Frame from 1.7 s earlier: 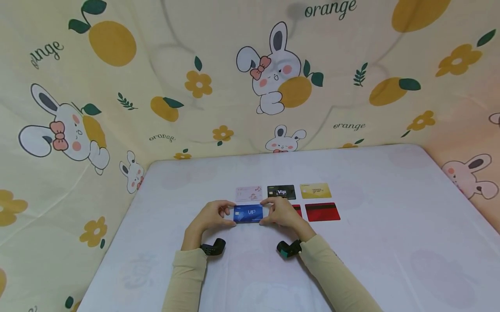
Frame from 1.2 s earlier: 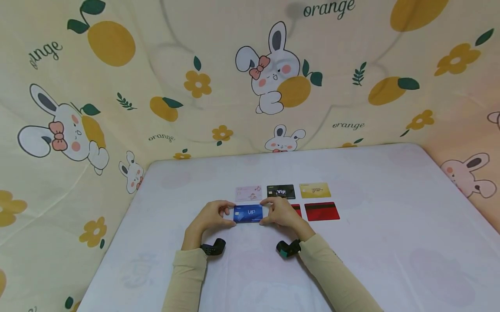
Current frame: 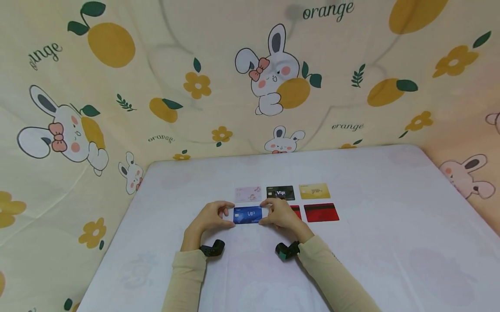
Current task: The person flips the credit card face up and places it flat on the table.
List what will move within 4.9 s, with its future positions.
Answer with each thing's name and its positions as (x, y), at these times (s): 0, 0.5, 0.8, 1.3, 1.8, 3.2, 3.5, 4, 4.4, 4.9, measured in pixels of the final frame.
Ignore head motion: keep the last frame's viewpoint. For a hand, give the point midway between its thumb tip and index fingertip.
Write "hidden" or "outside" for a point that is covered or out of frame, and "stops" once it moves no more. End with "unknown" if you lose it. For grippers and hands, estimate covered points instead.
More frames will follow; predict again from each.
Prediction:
left hand: (239, 216) (249, 213) (261, 211) (275, 212) stops
right hand: (264, 215) (271, 214) (280, 212) (293, 210) (299, 211) (302, 214) (302, 215) (299, 214) (301, 213) (300, 209)

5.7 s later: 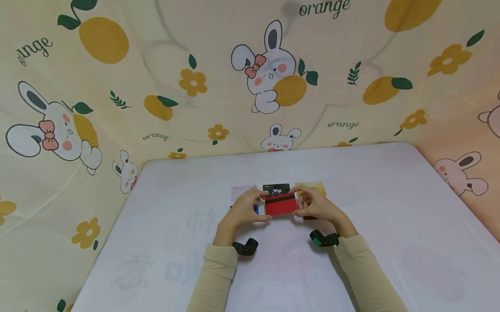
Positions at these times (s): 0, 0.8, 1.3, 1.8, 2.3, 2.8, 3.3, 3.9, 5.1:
white and pink card with red back: (280, 205) (277, 205) (277, 205) (276, 205) (275, 203) (275, 201) (277, 199) (278, 197) (277, 194)
left hand: (274, 206) (285, 205) (288, 205) (288, 204) (287, 203) (286, 200) (285, 195) (285, 193) (283, 191)
right hand: (296, 204) (293, 205) (291, 206) (290, 205) (289, 203) (289, 201) (287, 202) (282, 204) (283, 206)

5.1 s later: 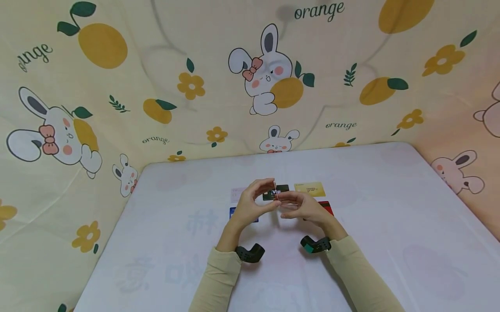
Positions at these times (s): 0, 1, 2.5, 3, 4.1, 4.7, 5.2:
white and pink card with red back: (276, 195) (277, 195) (282, 196) (281, 198) (280, 208) stops
left hand: (281, 191) (276, 190) (273, 197) (272, 200) (272, 212) stops
right hand: (282, 206) (286, 203) (297, 197) (297, 198) (295, 209) stops

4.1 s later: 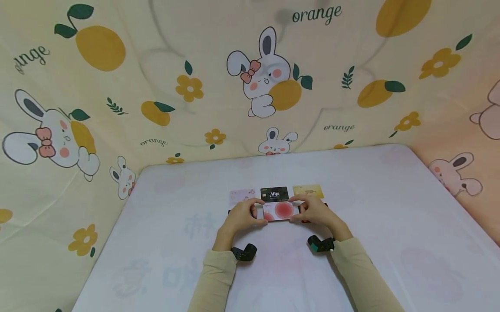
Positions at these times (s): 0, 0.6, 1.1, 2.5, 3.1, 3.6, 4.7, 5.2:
left hand: (270, 214) (270, 215) (270, 215) (287, 211) (300, 214) (306, 214) stops
right hand: (294, 211) (293, 212) (293, 213) (301, 209) (315, 208) (326, 209) (330, 211) (332, 211)

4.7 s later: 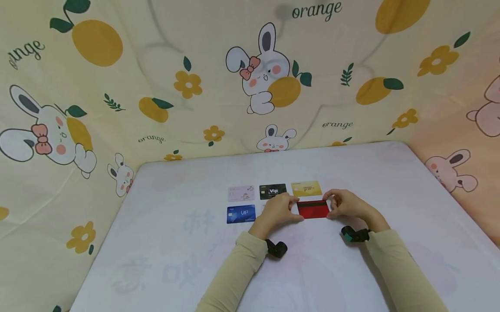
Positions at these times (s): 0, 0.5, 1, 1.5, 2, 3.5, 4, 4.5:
red card with black stripe: (313, 209) (313, 208) (312, 206) (312, 203) (312, 202) (314, 199) (314, 197) (308, 199)
right hand: (329, 208) (330, 208) (329, 206) (329, 204) (328, 202) (328, 194) (328, 193) (321, 197)

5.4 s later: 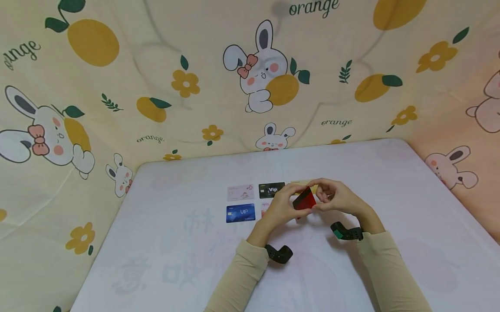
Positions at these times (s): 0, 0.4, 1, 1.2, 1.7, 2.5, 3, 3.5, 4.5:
left hand: (314, 199) (314, 199) (312, 194) (311, 193) (310, 191) stops

